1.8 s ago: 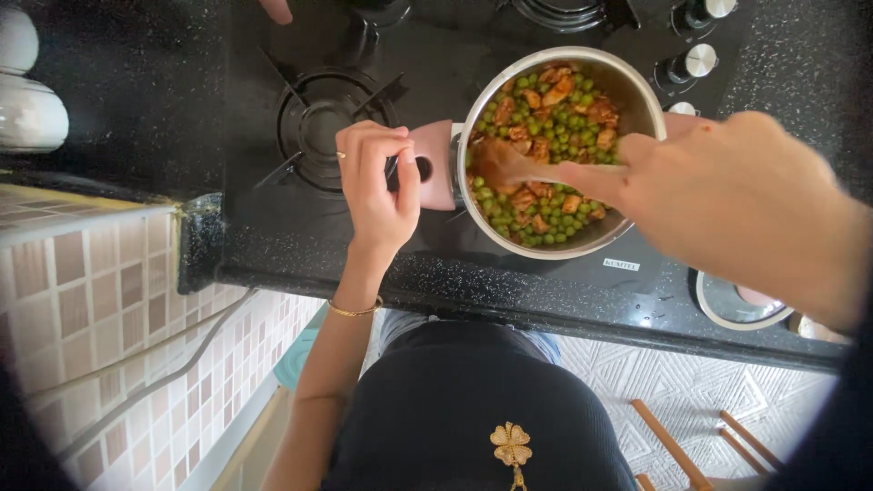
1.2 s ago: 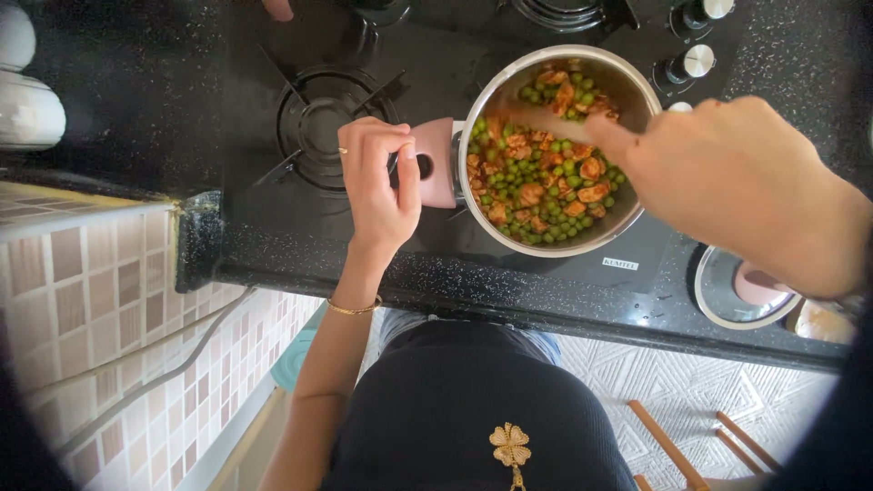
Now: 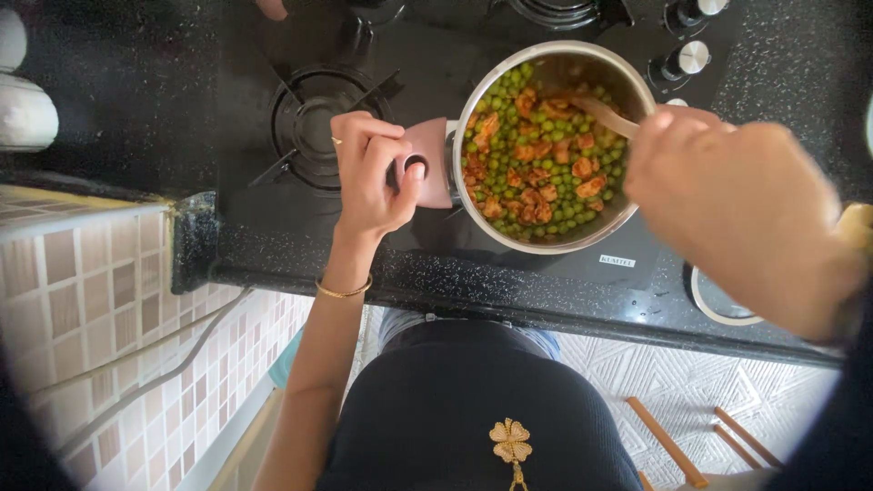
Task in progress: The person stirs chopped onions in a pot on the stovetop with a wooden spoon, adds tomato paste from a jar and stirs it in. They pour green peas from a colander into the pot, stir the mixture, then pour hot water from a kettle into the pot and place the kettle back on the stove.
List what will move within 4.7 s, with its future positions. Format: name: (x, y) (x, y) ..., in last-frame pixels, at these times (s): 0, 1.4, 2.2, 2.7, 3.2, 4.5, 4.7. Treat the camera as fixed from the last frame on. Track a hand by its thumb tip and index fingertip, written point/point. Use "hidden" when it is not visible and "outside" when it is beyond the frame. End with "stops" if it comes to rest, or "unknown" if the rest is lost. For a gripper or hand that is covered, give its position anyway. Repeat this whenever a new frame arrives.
wooden spoon: (621, 125) (623, 123) (599, 151) (585, 203) (607, 191) (627, 218) (621, 215)
left hand: (423, 159)/(407, 151) (411, 153)/(406, 153) stops
right hand: (708, 171)/(695, 131) (711, 174)/(680, 115) (680, 197)/(628, 145) (659, 232)/(618, 186) (693, 200)/(615, 173) (740, 254)/(667, 206) (743, 270)/(652, 198)

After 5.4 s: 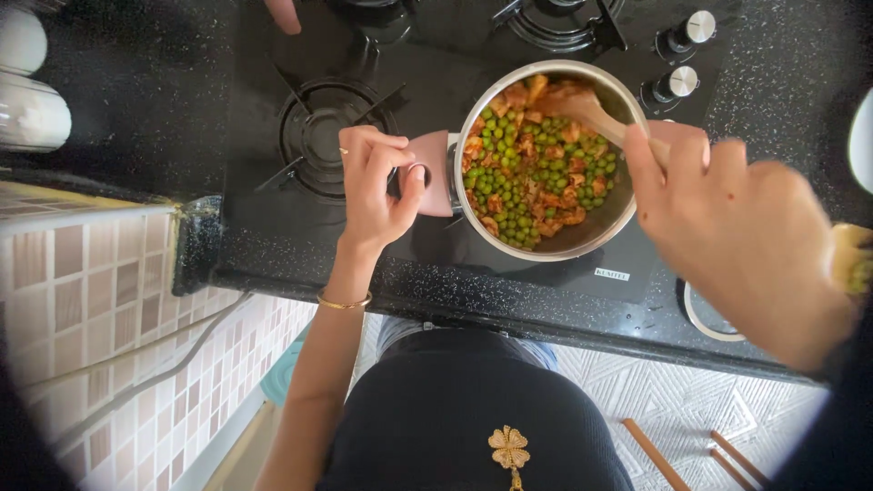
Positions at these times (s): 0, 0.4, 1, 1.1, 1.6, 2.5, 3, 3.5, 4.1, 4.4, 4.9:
wooden spoon: (617, 134) (639, 207) (594, 225) (592, 220) (610, 181) (587, 203) (594, 238) (594, 238) (592, 231) (622, 182) (580, 161)
left hand: (421, 166)/(408, 163) (426, 166)/(405, 162) (423, 168)/(404, 164) (424, 168)/(404, 164) (418, 167)/(403, 163) (403, 194)/(406, 163) (401, 186)/(405, 155) (400, 188)/(407, 156) (411, 203)/(407, 156) (411, 199)/(404, 154) (420, 208)/(405, 153)
right hand: (692, 181)/(654, 126) (708, 224)/(710, 208) (615, 251)/(634, 233) (614, 243)/(645, 231) (656, 227)/(702, 226) (624, 257)/(661, 265) (705, 197)/(714, 191) (631, 185)/(640, 178) (613, 274)/(650, 234) (681, 257)/(659, 210) (653, 207)/(628, 153)

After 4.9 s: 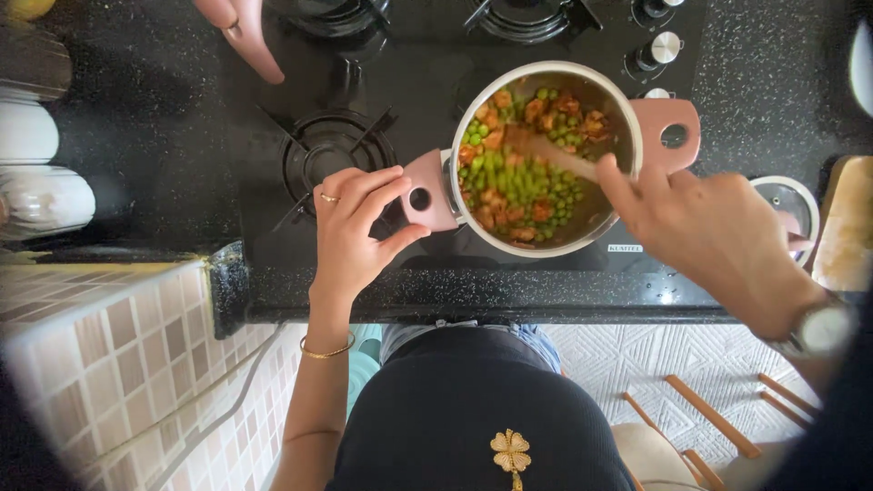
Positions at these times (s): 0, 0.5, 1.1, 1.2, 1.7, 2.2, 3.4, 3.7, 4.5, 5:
wooden spoon: (576, 165) (588, 200) (610, 167) (617, 192) (592, 212) (563, 227) (572, 196) (592, 173) (590, 137) (613, 181)
right hand: (656, 197)/(624, 149) (677, 234)/(626, 190) (688, 206)/(687, 190) (695, 202)/(698, 197) (658, 233)/(649, 203) (585, 251)/(618, 247) (638, 224)/(638, 202) (645, 205)/(681, 188) (657, 157)/(659, 138) (731, 205)/(667, 151)

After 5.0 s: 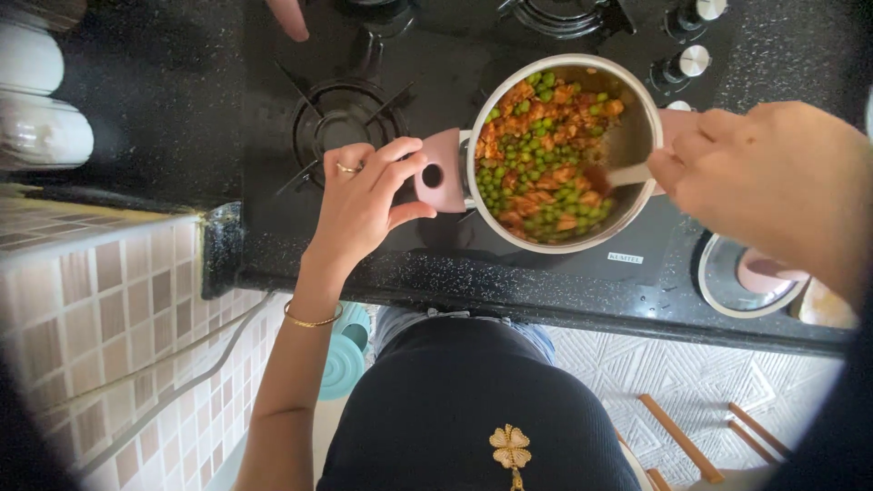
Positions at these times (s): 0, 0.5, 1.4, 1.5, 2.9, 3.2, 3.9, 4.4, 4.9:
wooden spoon: (632, 175) (599, 190) (623, 184) (620, 158) (586, 163) (589, 226) (641, 169) (617, 195) (612, 192)
right hand: (744, 212)/(687, 150) (661, 205)/(652, 187) (696, 227)/(698, 205) (687, 195)/(685, 167) (645, 224)/(628, 167) (688, 279)/(641, 222) (704, 204)/(704, 191) (665, 219)/(671, 193) (644, 221)/(677, 202)

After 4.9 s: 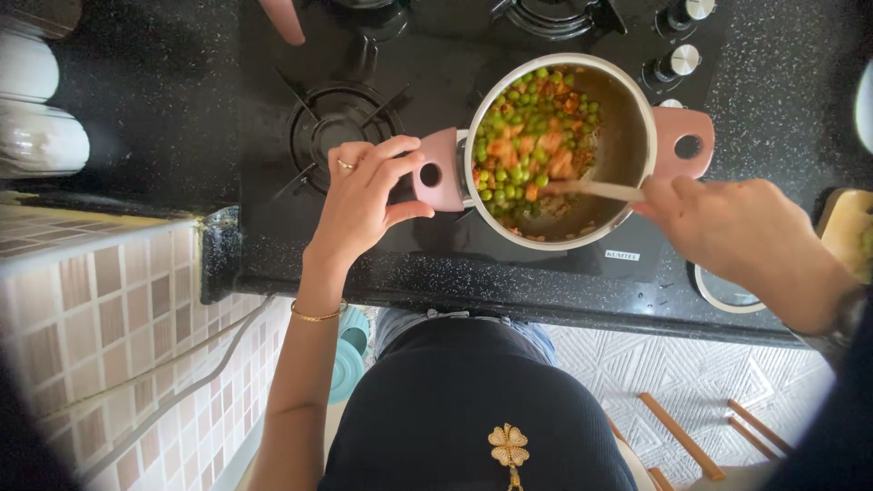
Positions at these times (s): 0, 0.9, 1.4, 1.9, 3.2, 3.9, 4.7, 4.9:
wooden spoon: (611, 191) (597, 170) (633, 194) (557, 161) (589, 165) (595, 173) (633, 192) (622, 208)
right hand: (643, 219)/(676, 200) (625, 208)/(660, 219) (683, 230)/(710, 233) (590, 212)/(590, 163) (642, 203)/(641, 172) (672, 208)/(630, 162) (674, 185)/(694, 189) (645, 228)/(659, 211)

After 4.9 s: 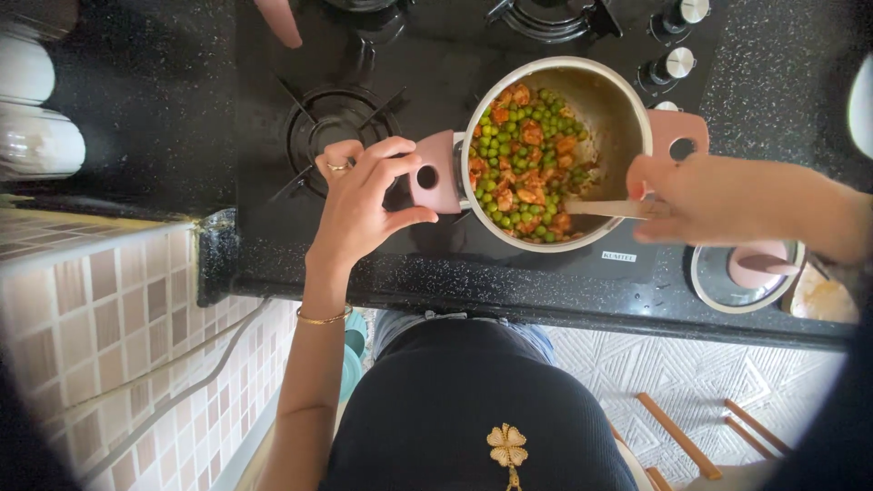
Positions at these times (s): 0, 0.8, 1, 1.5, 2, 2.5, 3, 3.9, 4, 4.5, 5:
wooden spoon: (621, 209) (609, 167) (645, 197) (580, 183) (581, 208) (647, 153) (630, 173) (590, 219) (602, 193) (601, 127) (578, 199)
left hand: (437, 220)/(416, 162) (431, 205)/(415, 162) stops
right hand: (644, 229)/(657, 211) (660, 213)/(692, 198) (690, 221)/(716, 206) (609, 224)/(653, 227) (620, 245)/(671, 230) (695, 189)/(724, 204) unknown

